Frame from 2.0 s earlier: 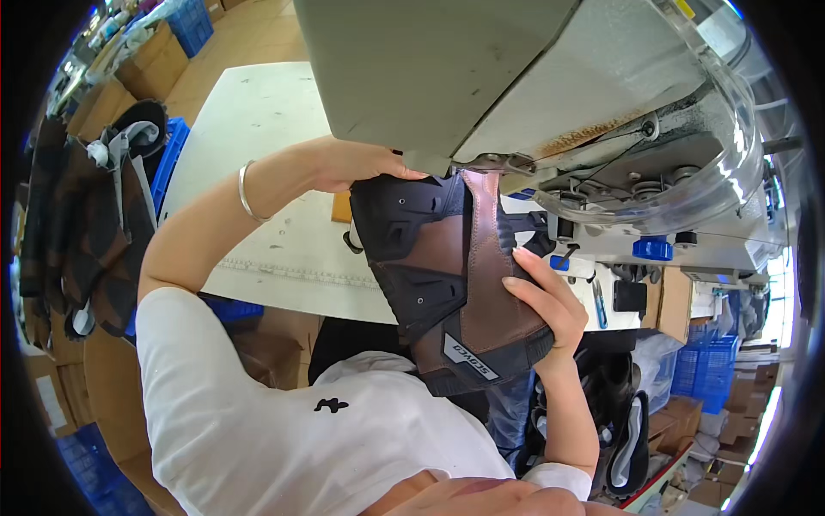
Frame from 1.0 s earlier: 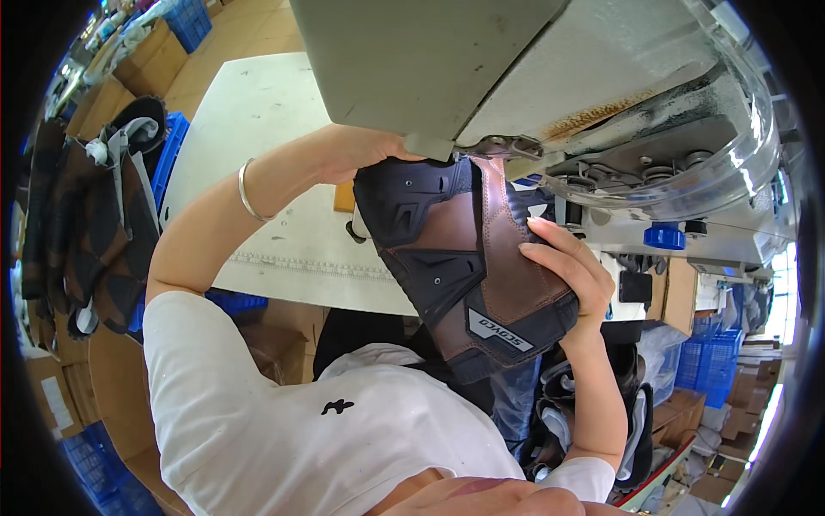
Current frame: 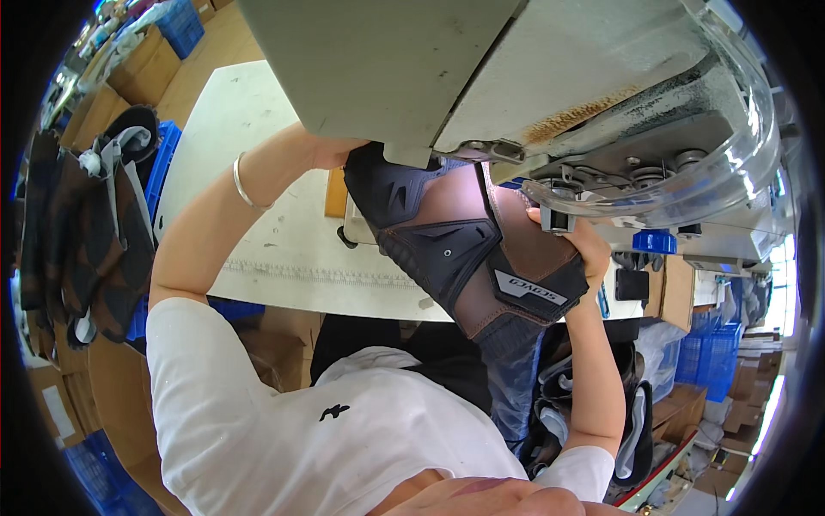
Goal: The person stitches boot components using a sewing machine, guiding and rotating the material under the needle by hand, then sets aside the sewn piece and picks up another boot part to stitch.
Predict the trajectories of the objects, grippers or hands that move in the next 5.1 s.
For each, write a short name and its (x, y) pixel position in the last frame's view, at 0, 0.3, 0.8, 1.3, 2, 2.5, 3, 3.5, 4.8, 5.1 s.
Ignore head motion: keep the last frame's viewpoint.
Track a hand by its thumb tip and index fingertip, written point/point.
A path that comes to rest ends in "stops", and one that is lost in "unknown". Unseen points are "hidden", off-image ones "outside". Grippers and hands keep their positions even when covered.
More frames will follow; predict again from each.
brown and black boot upper: (467, 240) (468, 230) (470, 232) (473, 220) (477, 217) (472, 205) (472, 204) (465, 201) (426, 205) (422, 209)
right hand: (537, 239)/(535, 214) (541, 235)/(543, 205) (555, 227)/(563, 196) (590, 209)/(586, 194) (519, 284)/(531, 260) (570, 239)/(578, 212) (571, 228)/(575, 218) (573, 218)/(583, 197) (535, 122)/(535, 111) (509, 224)/(502, 214)

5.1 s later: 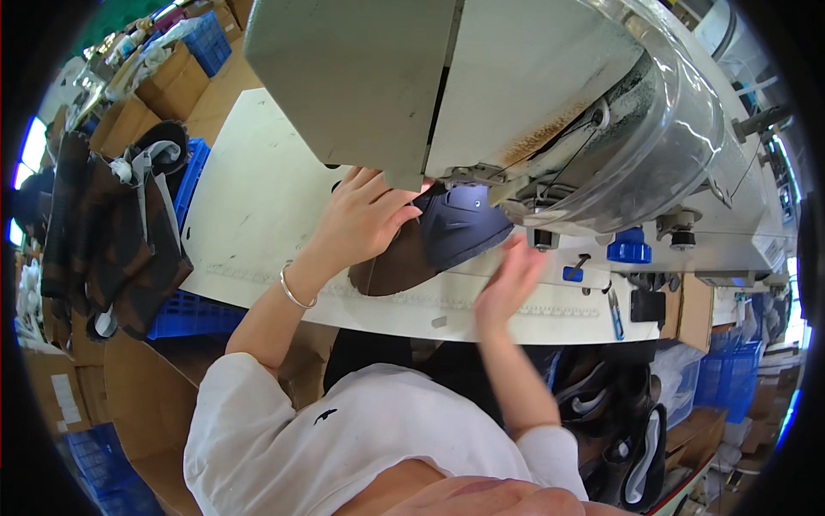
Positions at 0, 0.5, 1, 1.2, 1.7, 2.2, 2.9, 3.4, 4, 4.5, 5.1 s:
brown and black boot upper: (436, 230) (437, 230) (415, 216) (402, 223) (401, 218) (404, 213) (424, 214) (428, 225) (442, 220) (447, 219) (451, 212)
left hand: (415, 215)/(419, 192) (420, 207)/(425, 188) (384, 237)/(408, 205) (400, 254)/(419, 218) (402, 236)/(414, 214) (402, 227)/(409, 204) (388, 203)/(422, 186) (375, 195)/(390, 184) (419, 294)/(443, 277) (428, 287)/(448, 269) (426, 268)/(448, 247)
right hand: (522, 246)/(517, 237) (426, 240)/(418, 257) (495, 231)/(490, 229) (510, 215)/(512, 209) (509, 215)/(503, 206) (510, 215)/(500, 216) (496, 226)/(501, 212) (470, 238)/(457, 242) (509, 229)/(490, 201) (523, 220)/(503, 191) (519, 205)/(507, 182)

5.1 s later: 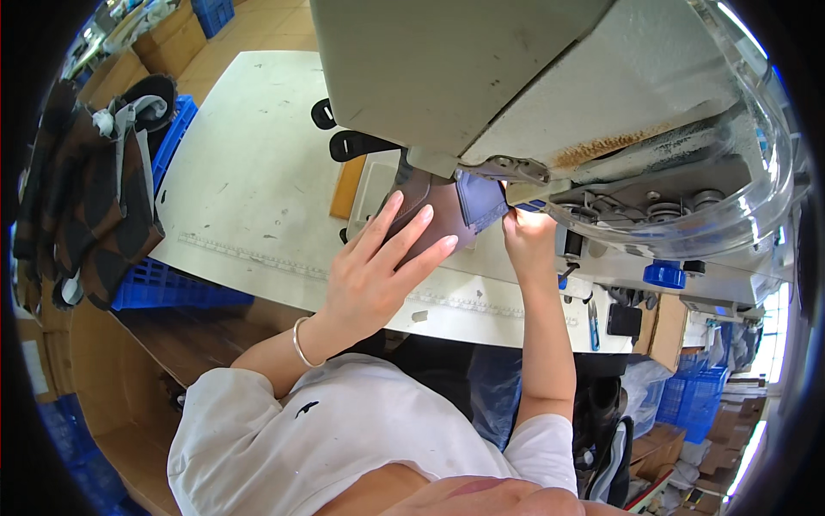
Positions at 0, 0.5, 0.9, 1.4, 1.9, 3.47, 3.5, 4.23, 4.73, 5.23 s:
brown and black boot upper: (445, 204) (443, 200) (443, 195) (453, 185) (452, 181) (342, 218) (343, 218) (357, 195) (391, 187) (336, 246)
left hand: (415, 260)/(443, 241) (408, 238)/(441, 227) (377, 217)/(421, 213) (382, 198)/(431, 195) (388, 186)/(433, 184) (321, 256)/(344, 227) (322, 257)/(346, 227) (322, 214)/(360, 168) (345, 159)/(360, 107) (288, 270)/(275, 212)
right hand: (512, 204)/(504, 180) (509, 208)/(506, 197) (498, 217)/(507, 203) (510, 206)/(514, 199) (500, 222)/(504, 205) (419, 270)/(405, 264) (422, 271)/(408, 266) (431, 269)/(415, 275) (446, 206)/(426, 215) (399, 296)/(410, 256)

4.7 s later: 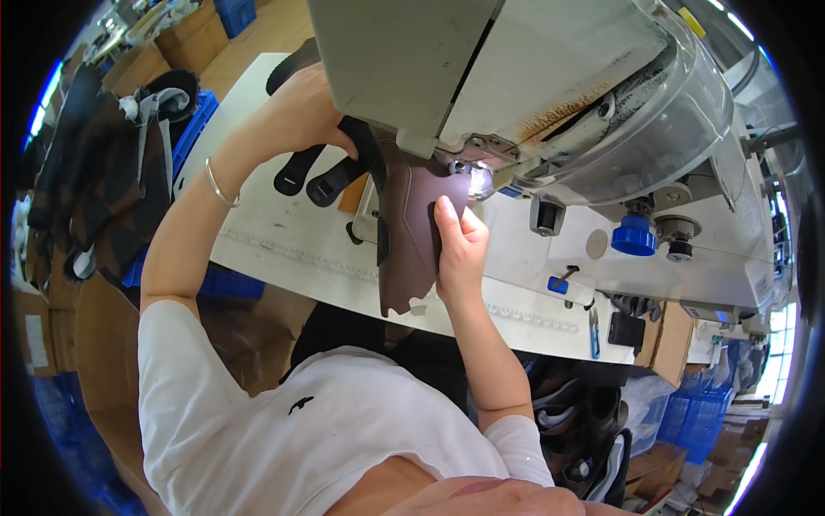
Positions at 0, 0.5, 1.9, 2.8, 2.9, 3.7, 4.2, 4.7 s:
brown and black boot upper: (393, 181) (340, 235) (341, 235) (341, 219) (345, 223) (365, 158) (361, 139) (61, 151)
left hand: (352, 153)/(367, 106) (292, 252)/(284, 196) (332, 316)/(358, 298) (307, 262)/(335, 247) (314, 274)/(339, 261) (318, 191)/(360, 168) (346, 163)/(380, 131) (59, 190)/(52, 152)
right hand: (444, 200)/(426, 208) (400, 289)/(412, 251) (433, 215)/(427, 216) (429, 248)/(427, 236) (417, 272)/(417, 255) (441, 226)/(439, 217) (464, 264)/(459, 259) (459, 259)/(453, 258)

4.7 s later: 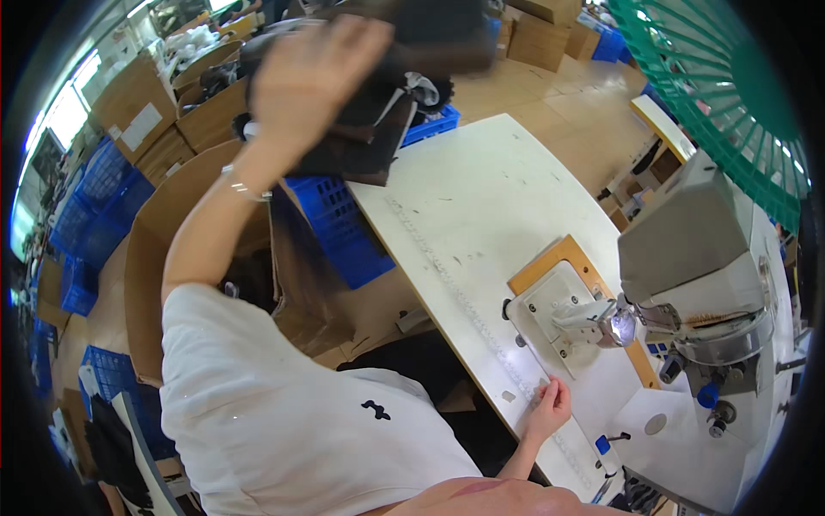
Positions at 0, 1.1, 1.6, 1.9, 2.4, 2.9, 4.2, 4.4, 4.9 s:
brown and black boot upper: hidden outside (482, 295) (502, 338) (491, 371) (479, 373) (504, 357) stops
left hand: (345, 67)/(375, 35) (260, 34)/(265, 32) (367, 272)/(359, 265) (511, 345)/(535, 330) (516, 350)/(529, 340) (495, 387)/(485, 368) (600, 303)/(602, 299) (600, 309)/(601, 305) (605, 317)/(610, 309)
right hand: (555, 381)/(550, 378) (545, 374)/(549, 367) (515, 353)/(516, 347) (516, 367)/(533, 366) (484, 399)/(502, 399) (513, 408)/(523, 403) (610, 351)/(605, 351) (607, 348)/(601, 346) (607, 353)/(608, 344)

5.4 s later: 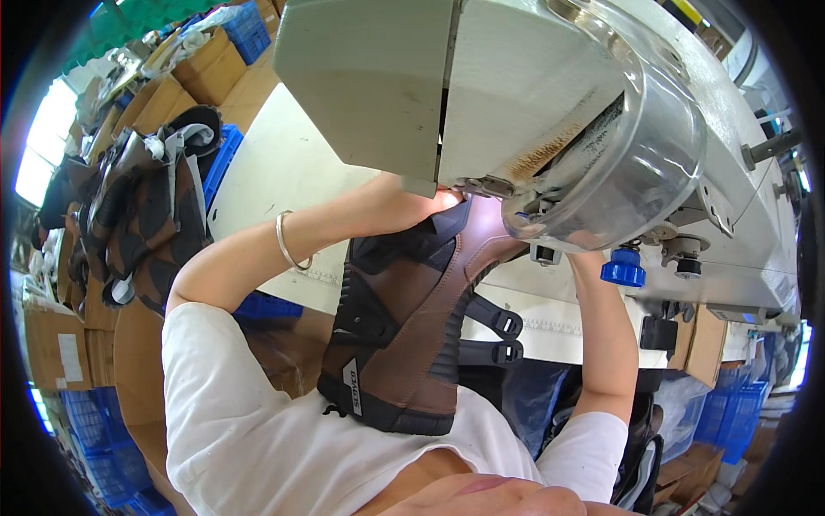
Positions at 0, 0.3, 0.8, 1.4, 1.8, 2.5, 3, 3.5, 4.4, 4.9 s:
brown and black boot upper: (402, 312) (405, 314) (411, 304) (476, 319) (432, 307) (420, 301) (421, 289) (432, 290) (472, 294) (472, 288)
left hand: (454, 201)/(462, 187) (449, 195)/(455, 186) (442, 191)/(451, 180) (454, 201)/(476, 211) (459, 220)/(477, 194) (455, 212)/(465, 185) (449, 184)/(460, 167) (445, 172)/(461, 161) (439, 175)/(460, 161) (443, 162)/(465, 156)
right hand: (520, 215)/(519, 205) (524, 209)/(527, 198) (519, 278)/(531, 232) (551, 388)/(546, 330) (468, 375)/(482, 348) (454, 373)/(446, 343) (459, 365)/(450, 323) (471, 355)/(473, 310) (527, 321)/(535, 282) (530, 307)/(537, 271)

